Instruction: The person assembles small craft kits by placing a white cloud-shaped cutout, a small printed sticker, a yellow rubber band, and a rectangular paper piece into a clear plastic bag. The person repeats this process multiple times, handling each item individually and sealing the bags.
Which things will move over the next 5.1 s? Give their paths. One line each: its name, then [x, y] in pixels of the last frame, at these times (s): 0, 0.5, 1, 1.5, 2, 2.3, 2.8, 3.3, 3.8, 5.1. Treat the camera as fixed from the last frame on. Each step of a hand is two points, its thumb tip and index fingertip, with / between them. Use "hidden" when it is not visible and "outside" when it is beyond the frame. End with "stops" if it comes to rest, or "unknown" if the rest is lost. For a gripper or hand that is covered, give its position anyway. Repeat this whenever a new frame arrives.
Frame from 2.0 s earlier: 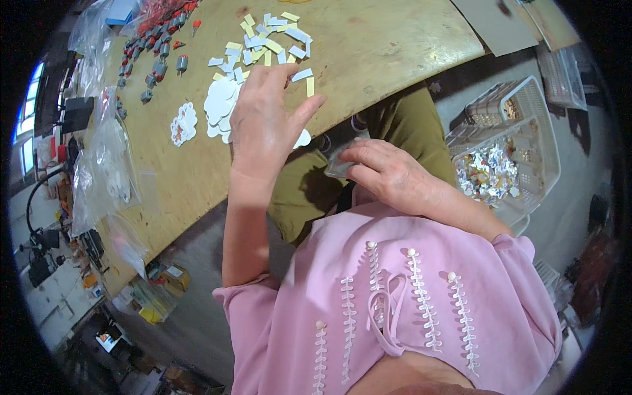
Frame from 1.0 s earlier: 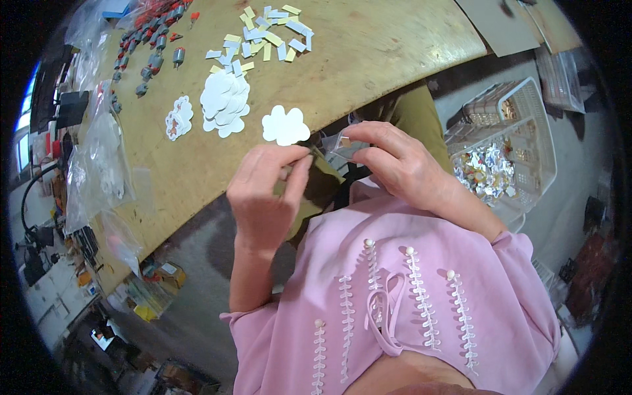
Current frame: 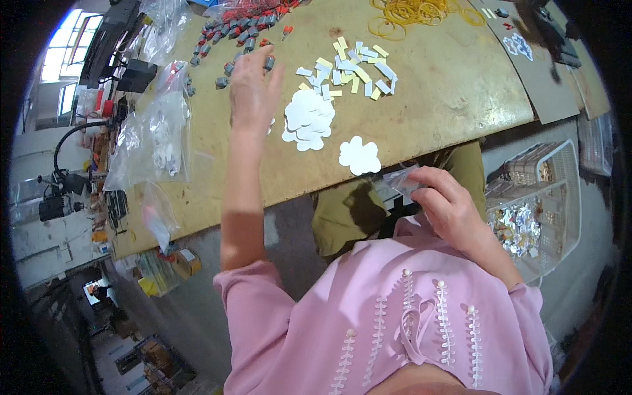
small clear plastic bag: [400, 182] [411, 180] [417, 179] [424, 174] [429, 178] [433, 176] [428, 180] [418, 182] [421, 183] [396, 205]
small gray and red motor: [269, 63] [399, 170] [419, 178] hidden hidden hidden hidden hidden hidden hidden
small red clip part: [265, 42] [265, 42] [330, 81] [427, 163] hidden hidden hidden hidden hidden hidden
yellow rubber band: hidden hidden hidden hidden hidden [382, 31] [388, 31] [376, 35] [377, 34] [393, 203]
left hand: [287, 66]/[285, 56] [400, 176]/[406, 155] [265, 49]/[268, 39] [416, 156]/[422, 148] [402, 27]/[389, 21] [402, 4]/[399, 4] outside [375, 26]/[373, 21] [375, 21]/[368, 17] [375, 211]/[378, 202]
right hand: [422, 204]/[420, 193] [416, 192]/[413, 181] [426, 198]/[425, 190] [426, 191]/[425, 179] [437, 202]/[439, 190] [439, 199]/[442, 189] [434, 203]/[437, 191] [422, 219]/[429, 193] [429, 212]/[432, 195] [404, 220]/[399, 206]

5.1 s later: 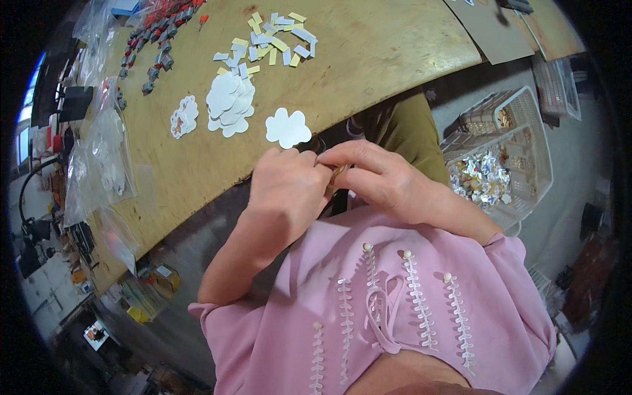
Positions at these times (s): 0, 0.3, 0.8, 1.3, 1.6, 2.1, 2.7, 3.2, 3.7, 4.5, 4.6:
small clear plastic bag: [337, 176] [336, 166] [334, 160] [338, 160] [328, 168] [446, 125] hidden hidden hidden hidden hidden
small clear plastic bag: [140, 176] [140, 176] [140, 176] [140, 176] [140, 176] [140, 176] [148, 174] [278, 193] [342, 174] [335, 193] [336, 186]
left hand: [318, 186]/[319, 176] [322, 195]/[324, 173] [327, 176]/[320, 159] [315, 163]/[318, 161] [337, 162]/[332, 160] [303, 167]/[298, 168] [156, 176]/[149, 174] [288, 204]/[294, 197] [337, 183]/[331, 178] [335, 198]/[331, 196] [333, 201]/[330, 195]
right hand: [349, 190]/[339, 176] [347, 181]/[345, 167] [353, 166]/[349, 160] [357, 146]/[353, 145] [351, 157]/[349, 153] [464, 107]/[462, 106] [491, 151]/[492, 153] [320, 184]/[320, 194] [334, 171]/[344, 183] [348, 191]/[343, 181] [360, 194]/[346, 183]

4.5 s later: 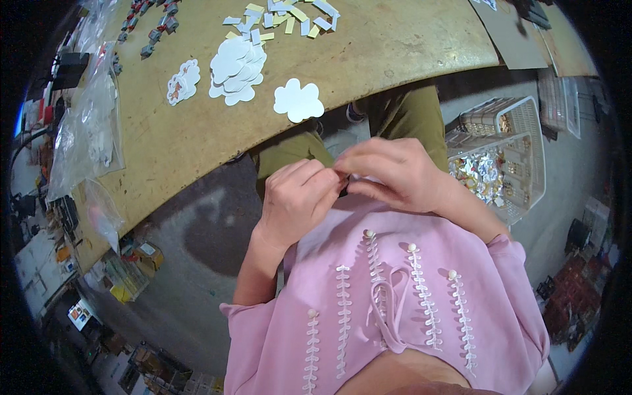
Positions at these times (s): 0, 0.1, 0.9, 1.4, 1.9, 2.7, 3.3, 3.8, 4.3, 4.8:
small clear plastic bag: [343, 176] [344, 168] [337, 150] [331, 153] [336, 158] [329, 159] stops
white cloud-shaped cutout with purple print: [298, 101] [298, 101] [332, 127] [336, 151] [339, 160] [332, 160] stops
small printed sticker: [177, 90] [177, 90] [177, 90] [177, 90] [177, 90] [177, 94] [178, 91] [179, 90] [178, 90] [185, 113]
left hand: [339, 182]/[335, 179] [337, 185]/[335, 177] [319, 135]/[305, 128] [319, 168]/[318, 152] [221, 117]/[214, 106] [180, 104]/[177, 93] [172, 100]/[169, 95] [178, 103]/[175, 97] [178, 102]/[175, 97] [177, 125]/[182, 114]
right hand: [355, 175]/[351, 164] [365, 180]/[352, 167] [363, 163]/[350, 151] [356, 169]/[339, 162] [367, 166]/[352, 154] [360, 166]/[349, 158] stops

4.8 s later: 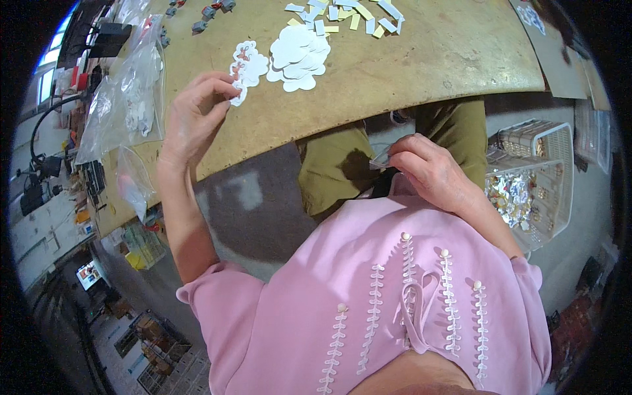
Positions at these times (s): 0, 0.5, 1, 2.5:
small printed sticker: [238, 91] [240, 96] [239, 101] [254, 107]
left hand: [227, 102]/[234, 92] [247, 98]/[237, 89] [239, 100]/[237, 98] [369, 161]/[375, 153]
right hand: [404, 171]/[397, 162] [400, 172]/[393, 164] [400, 171]/[394, 164] [393, 180]/[394, 165]

